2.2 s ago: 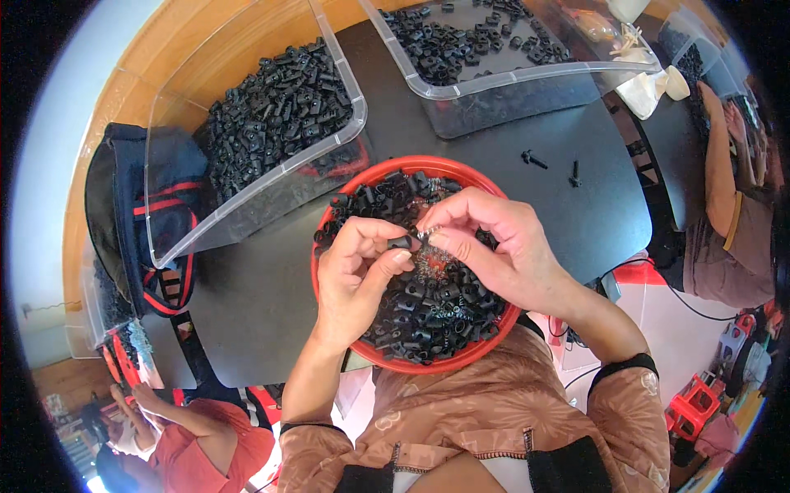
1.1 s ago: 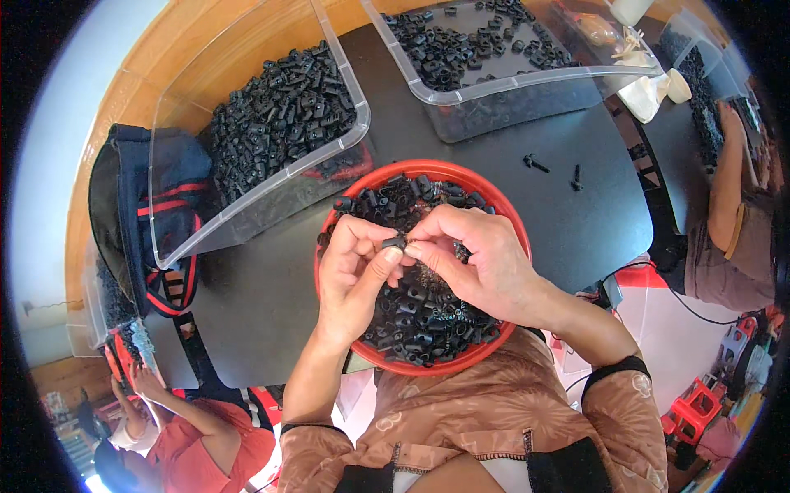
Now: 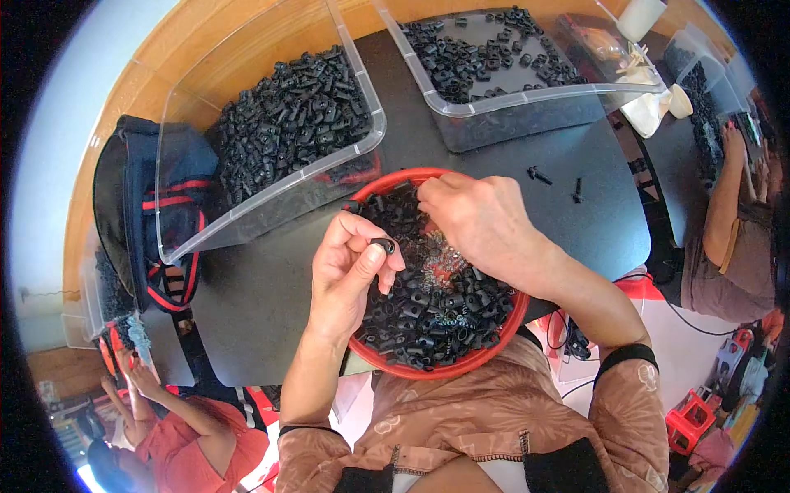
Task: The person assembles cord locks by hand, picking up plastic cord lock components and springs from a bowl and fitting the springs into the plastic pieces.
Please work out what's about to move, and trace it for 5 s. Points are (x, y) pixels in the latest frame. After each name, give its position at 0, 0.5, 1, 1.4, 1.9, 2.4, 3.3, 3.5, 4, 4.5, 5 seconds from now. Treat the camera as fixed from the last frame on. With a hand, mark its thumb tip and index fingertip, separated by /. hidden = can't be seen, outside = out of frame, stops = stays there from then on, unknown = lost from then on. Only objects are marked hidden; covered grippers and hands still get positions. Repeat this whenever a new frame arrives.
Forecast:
black plastic cord lock housing: (383, 245) (384, 242) (385, 241) (380, 239) (367, 233) (372, 233) (386, 245) (389, 248) (390, 267) (399, 256) hidden
black plastic cord lock plunger: hidden hidden hidden hidden hidden hidden (400, 242) (403, 246) (399, 266) (409, 256) hidden
left hand: (380, 244)/(375, 238) (382, 241)/(377, 236) (383, 241)/(377, 236) (378, 239)/(373, 234) (362, 233)/(362, 226) (367, 235)/(365, 227) (388, 247)/(378, 238) (390, 252)/(380, 242) (391, 269)/(375, 260) (391, 258)/(379, 250) (217, 186)/(196, 135)
right hand: (436, 212)/(443, 208) (443, 216)/(447, 208) (434, 225)/(441, 214) (449, 203)/(454, 198) (431, 228)/(431, 220) (423, 234)/(428, 222) (414, 244)/(401, 237) (414, 253)/(406, 250) (413, 273)/(413, 270) (423, 277)/(426, 267) (528, 226)/(528, 225)

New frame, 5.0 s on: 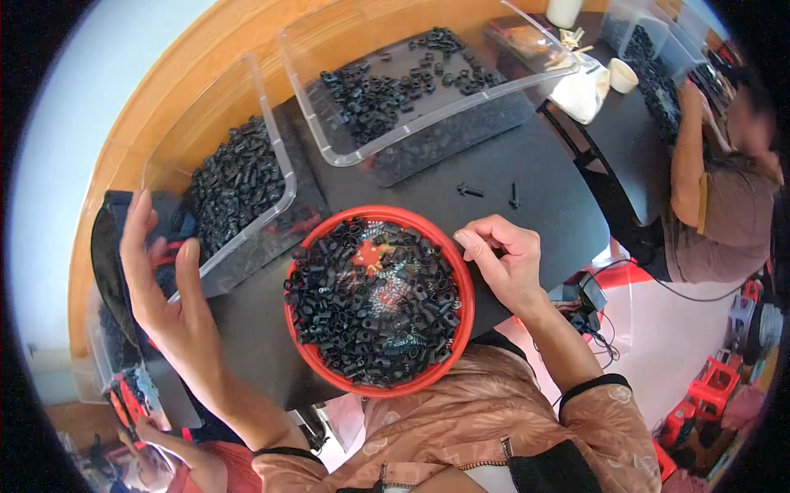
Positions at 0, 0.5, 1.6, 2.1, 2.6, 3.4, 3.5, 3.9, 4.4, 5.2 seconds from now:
left hand: (177, 254)/(157, 220) (544, 409)/(625, 392) (280, 271)/(280, 269) (281, 275)/(279, 272) (350, 283)/(336, 280) (345, 295)/(338, 288) (347, 294)/(339, 287) (342, 303)/(337, 284) (377, 295)/(370, 275) (371, 291)/(368, 284)
right hand: (460, 241)/(463, 239) (462, 250)/(464, 249) (332, 280)/(319, 255) (404, 255)/(393, 247) (410, 266)/(405, 255) (417, 290)/(412, 284) (412, 296)/(411, 290) (408, 293)/(412, 284) (408, 289)/(411, 278) (388, 283)/(397, 294)

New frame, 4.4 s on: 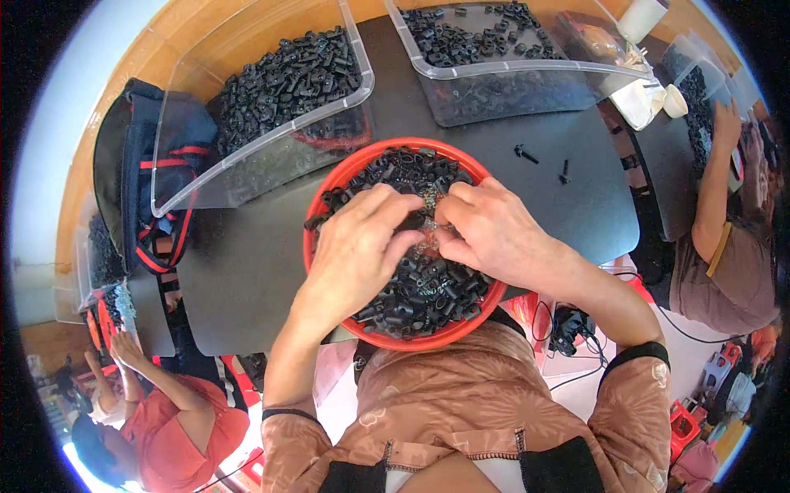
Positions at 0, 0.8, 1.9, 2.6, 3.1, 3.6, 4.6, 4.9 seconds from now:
small metal spring: hidden (425, 220) (449, 214) (448, 215) (414, 243) hidden hidden hidden
black plastic cord lock piece: hidden hidden hidden hidden (405, 243) (402, 261) (368, 293) (371, 294)
left hand: (416, 235)/(414, 210) (414, 227)/(414, 217) (388, 225)/(388, 211) (395, 250)/(399, 231) (404, 253)/(400, 219) (405, 271)/(399, 248) (370, 301)/(362, 286) (368, 303)/(363, 286)
right hand: (446, 237)/(452, 226) (437, 222)/(440, 237) (463, 221)/(459, 218) (464, 224)/(459, 221) (434, 249)/(430, 238) (428, 265)/(430, 257) (420, 216)/(415, 203) (454, 190)/(449, 181)

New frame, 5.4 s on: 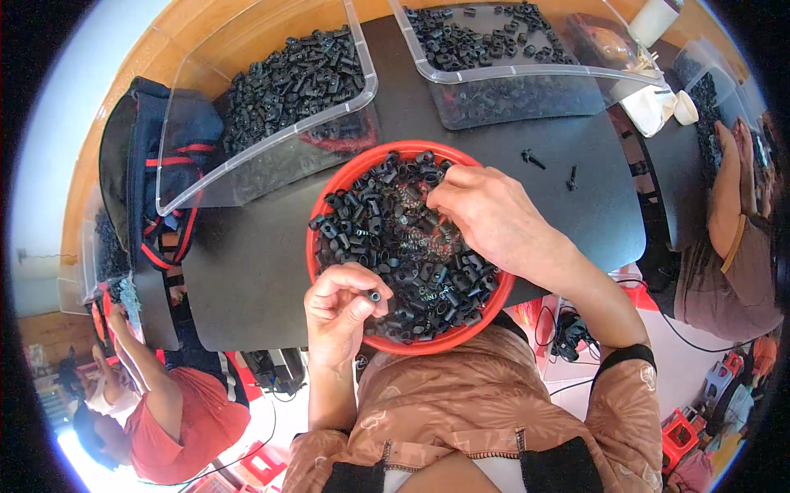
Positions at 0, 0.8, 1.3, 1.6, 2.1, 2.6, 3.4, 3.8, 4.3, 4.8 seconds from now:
black plastic cord lock piece: (373, 296) (372, 295) (372, 293) (371, 294) (370, 295) (371, 293) (391, 227) hidden hidden hidden
small metal spring: hidden hidden (404, 232) (413, 216) (418, 214) (411, 215) (392, 186) (394, 188) (398, 200) (404, 176)
left hand: (370, 307)/(367, 285) (366, 305)/(369, 285) (365, 301)/(369, 282) (364, 301)/(368, 283) (364, 302)/(368, 283) (364, 299)/(368, 283) (382, 215)/(392, 203) (396, 203)/(398, 194) (397, 212)/(396, 205) (396, 213)/(399, 202)
right hand: (450, 211)/(441, 203) (426, 249)/(434, 241) (416, 243)/(417, 232) (426, 214)/(417, 204) (428, 212)/(417, 201) (428, 221)/(407, 207) (404, 192)/(367, 152) (409, 190)/(385, 149) (403, 194)/(418, 194) (417, 169)/(417, 168)

